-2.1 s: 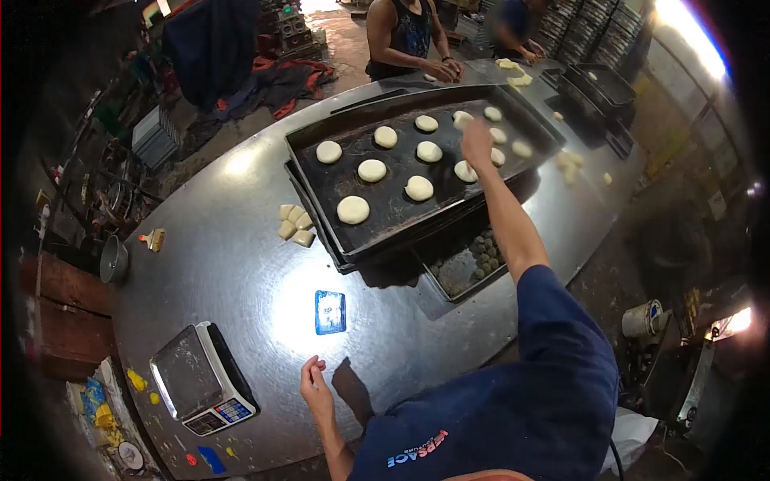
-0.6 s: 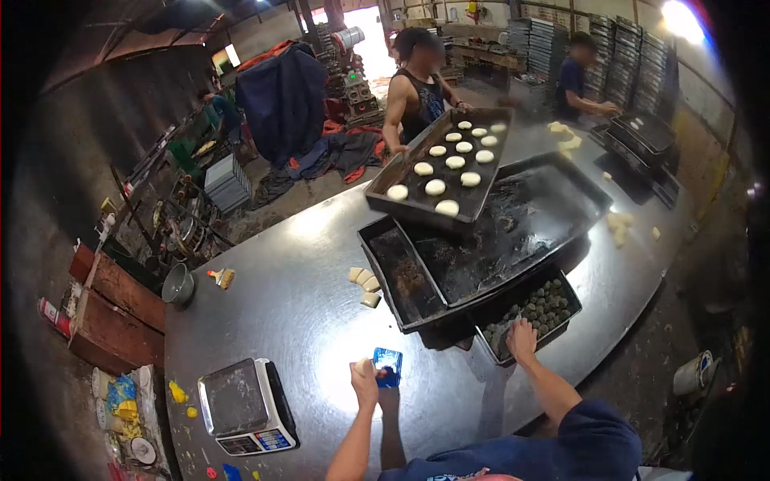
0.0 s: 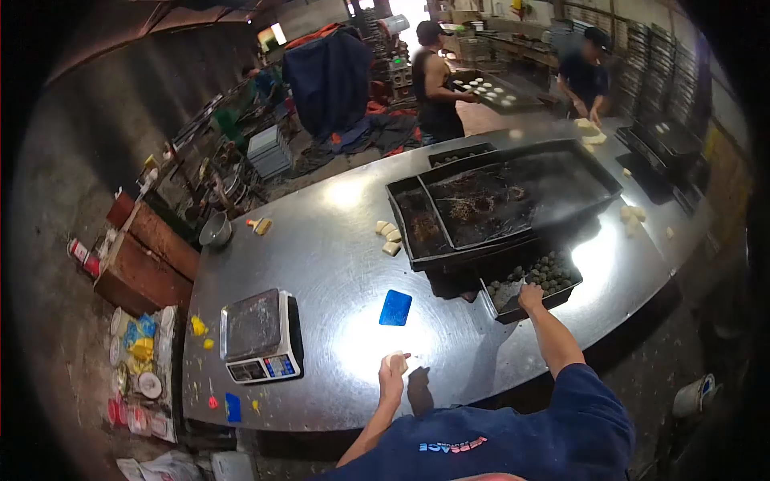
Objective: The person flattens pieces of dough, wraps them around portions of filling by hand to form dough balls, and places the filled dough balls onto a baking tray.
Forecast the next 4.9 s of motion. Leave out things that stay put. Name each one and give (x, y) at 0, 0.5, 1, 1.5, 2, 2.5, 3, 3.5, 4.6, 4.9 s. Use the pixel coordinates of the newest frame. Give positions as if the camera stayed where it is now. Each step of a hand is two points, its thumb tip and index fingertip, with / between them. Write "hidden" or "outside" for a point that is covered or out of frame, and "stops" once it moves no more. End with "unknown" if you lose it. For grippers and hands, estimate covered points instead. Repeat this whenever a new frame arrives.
pale dough piece: (395, 358) (425, 363) (460, 354) (446, 342) (424, 355) (430, 348) (421, 353) (457, 362) (472, 368) (462, 316)
dark filling ball: hidden (497, 302) (474, 321) (443, 346) hidden hidden hidden hidden hidden hidden
left hand: (398, 356)/(399, 354) (426, 358)/(429, 354) (456, 338)/(465, 335) (449, 351)/(430, 323) (409, 345)/(421, 336) (415, 348)/(431, 337) (407, 338)/(418, 352) (425, 340)/(425, 318) (367, 336)/(373, 331) (347, 350)/(354, 347)
right hand: (522, 293)/(524, 291) (495, 306)/(497, 300) (469, 356)/(467, 339) (448, 345)/(448, 335) (418, 365)/(422, 354) (425, 348)/(429, 348) (413, 345)/(417, 344) (450, 349)/(444, 349) (467, 361)/(473, 349) (457, 315)/(457, 300)

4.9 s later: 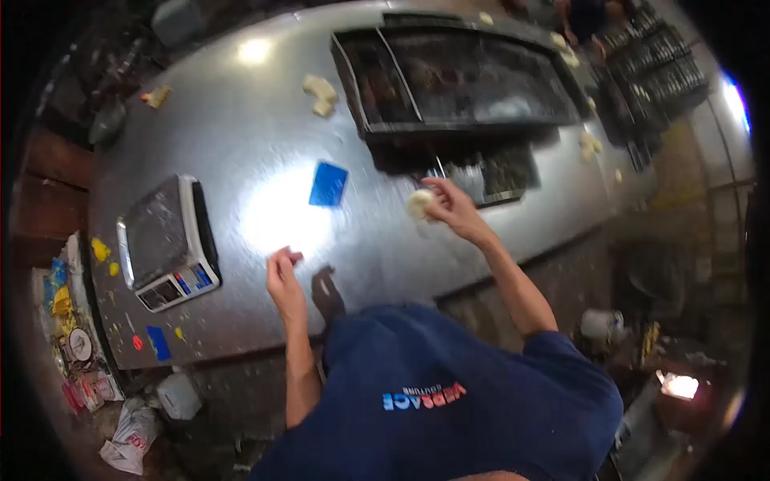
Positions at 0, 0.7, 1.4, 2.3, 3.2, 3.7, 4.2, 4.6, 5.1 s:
pale dough piece: (421, 204) (435, 104) stops
pale dough piece: hidden hidden (318, 80) (380, 247) (445, 241) (430, 247) (446, 219) (439, 239) (393, 257)
dark filling ball: hidden hidden hidden hidden hidden hidden (488, 168) (436, 231) hidden
left hand: (281, 256)/(289, 249) (316, 191)/(310, 181) (328, 84)/(316, 78) (384, 251)/(375, 232) (456, 241)/(453, 240) (438, 242)/(435, 239) (455, 214)/(449, 212) (420, 221)/(430, 219) (408, 272)/(397, 237)
right hand: (427, 206)/(424, 186) (467, 175)/(476, 165) (462, 177)/(465, 171) (383, 249)/(376, 227) (453, 251)/(450, 234) (488, 170)/(493, 151) (483, 171)/(491, 161) (449, 250)/(448, 226) (397, 261)/(390, 246)

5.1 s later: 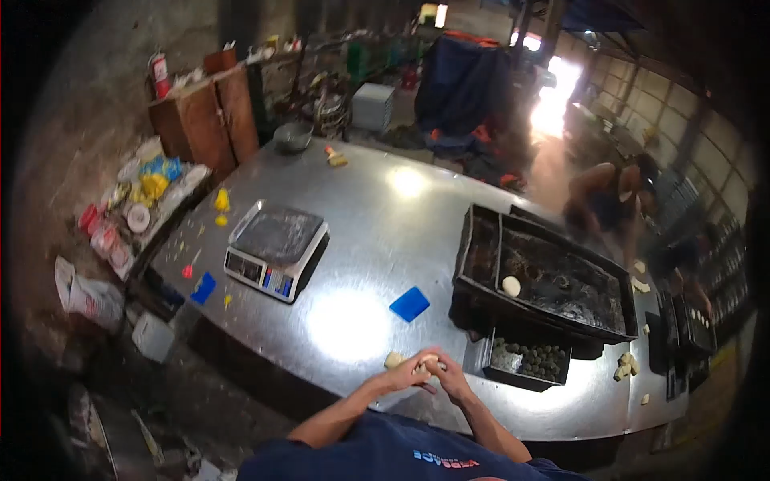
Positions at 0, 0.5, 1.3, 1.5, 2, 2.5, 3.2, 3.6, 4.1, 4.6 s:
pale dough piece: (427, 362) (412, 353) (425, 360) (428, 362) (446, 401) (445, 403) (444, 405) (534, 303) (550, 300) (550, 300)
pale dough piece: (391, 361) (391, 361) (391, 361) (391, 361) (391, 361) (391, 361) (408, 372) (404, 364) (411, 358) (428, 373)
left hand: (432, 374)/(438, 350) (406, 335)/(418, 333) (428, 336)/(435, 354) (446, 350)/(434, 366) (436, 356)/(441, 334) (394, 343)/(396, 338) (411, 381)/(412, 366) (407, 368)/(402, 362) (419, 361)/(416, 356) (439, 374)/(439, 373)
right hand: (428, 366)/(429, 357) (413, 354)/(416, 350) (433, 355)/(435, 352) (442, 356)/(447, 354) (448, 396)/(448, 394) (451, 374)/(465, 367) (448, 402)/(458, 396) (539, 302)/(542, 299) (469, 338)/(480, 327) (529, 394)/(529, 391)

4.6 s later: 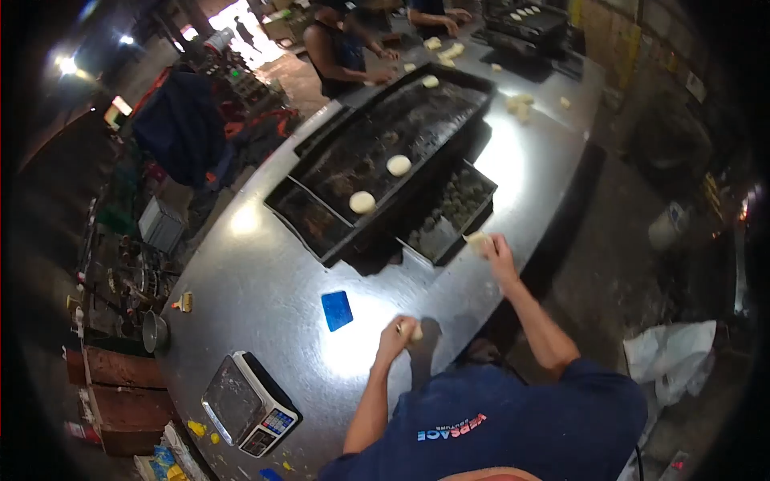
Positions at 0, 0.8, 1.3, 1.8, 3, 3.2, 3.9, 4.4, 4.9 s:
pale dough piece: (409, 328) (404, 331) (418, 315) (410, 312) (400, 310) (392, 310) (415, 321) (441, 315) (459, 310)
dark filling ball: hidden hidden (415, 280) (416, 324) hidden hidden hidden hidden hidden
left hand: (413, 323)/(413, 320) (405, 323)/(407, 323) (402, 311)/(413, 304) (394, 312)/(411, 304) (372, 309)/(392, 284) (385, 305)/(388, 288) (401, 308)/(403, 294) (367, 320)/(364, 313) (410, 311)/(395, 300)
right hand: (483, 241)/(480, 238) (432, 220)/(425, 212) (419, 289)/(411, 275) (410, 316)/(408, 304) (395, 303)/(400, 300) (386, 300)/(388, 294) (400, 309)/(396, 312) (445, 294)/(444, 285) (432, 284)/(432, 270)

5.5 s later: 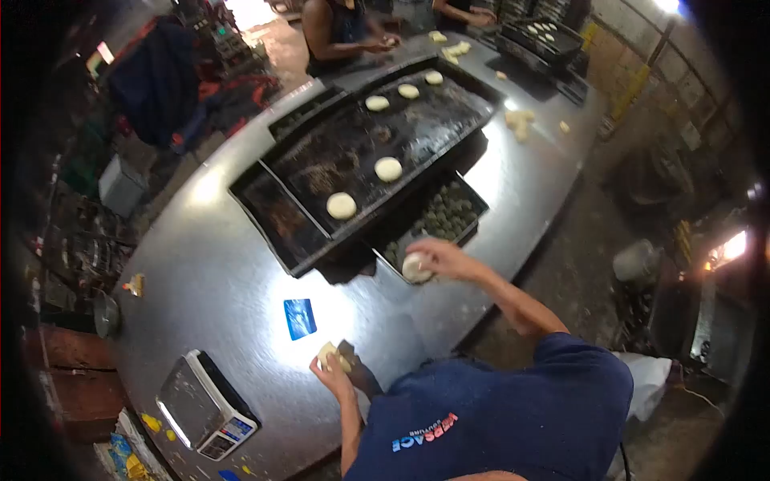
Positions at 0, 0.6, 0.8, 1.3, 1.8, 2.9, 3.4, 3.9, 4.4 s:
pale dough piece: (416, 267) (423, 141) stops
pale dough piece: (328, 356) (347, 336) (391, 333) (421, 322) (365, 365) (404, 345) (400, 356) (391, 360) (372, 355)
left hand: (328, 355)/(319, 354) (349, 338)/(336, 332) (393, 340)/(375, 318) (420, 324)/(410, 306) (362, 356)/(350, 352) (414, 350)/(408, 329) (371, 337)/(383, 319) (366, 352)/(381, 318) (354, 338)/(377, 339)
right hand: (419, 266)/(411, 254) (386, 264)/(381, 250) (395, 336)/(385, 321) (424, 324)/(419, 312) (459, 212)/(458, 200) (401, 345)/(387, 323) (398, 356)/(395, 344) (390, 348)/(388, 344) (372, 354)/(375, 350)

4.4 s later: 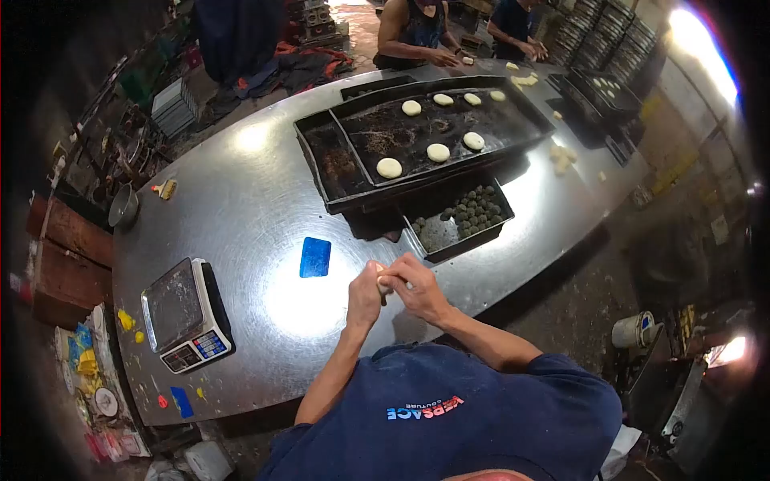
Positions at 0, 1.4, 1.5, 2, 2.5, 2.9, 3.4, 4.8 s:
pale dough piece: (383, 281) (429, 313) (431, 309) (399, 142) stops
pale dough piece: hidden (381, 291) (381, 295) (356, 302) (351, 304) (357, 272) (379, 284) (384, 295)
left hand: (372, 262)/(390, 275) (384, 292)/(381, 276) (383, 295)/(379, 279) (351, 285)/(360, 287) (358, 292)/(358, 290) (361, 262)/(369, 260) (367, 264)/(379, 261) (392, 299)/(388, 271)
right hand: (383, 279)/(387, 278) (416, 280)/(419, 266) (425, 288)/(426, 275) (404, 145)/(403, 133) (408, 194)/(408, 182) (442, 220)/(444, 208) (379, 286)/(378, 268) (389, 289)/(390, 287)

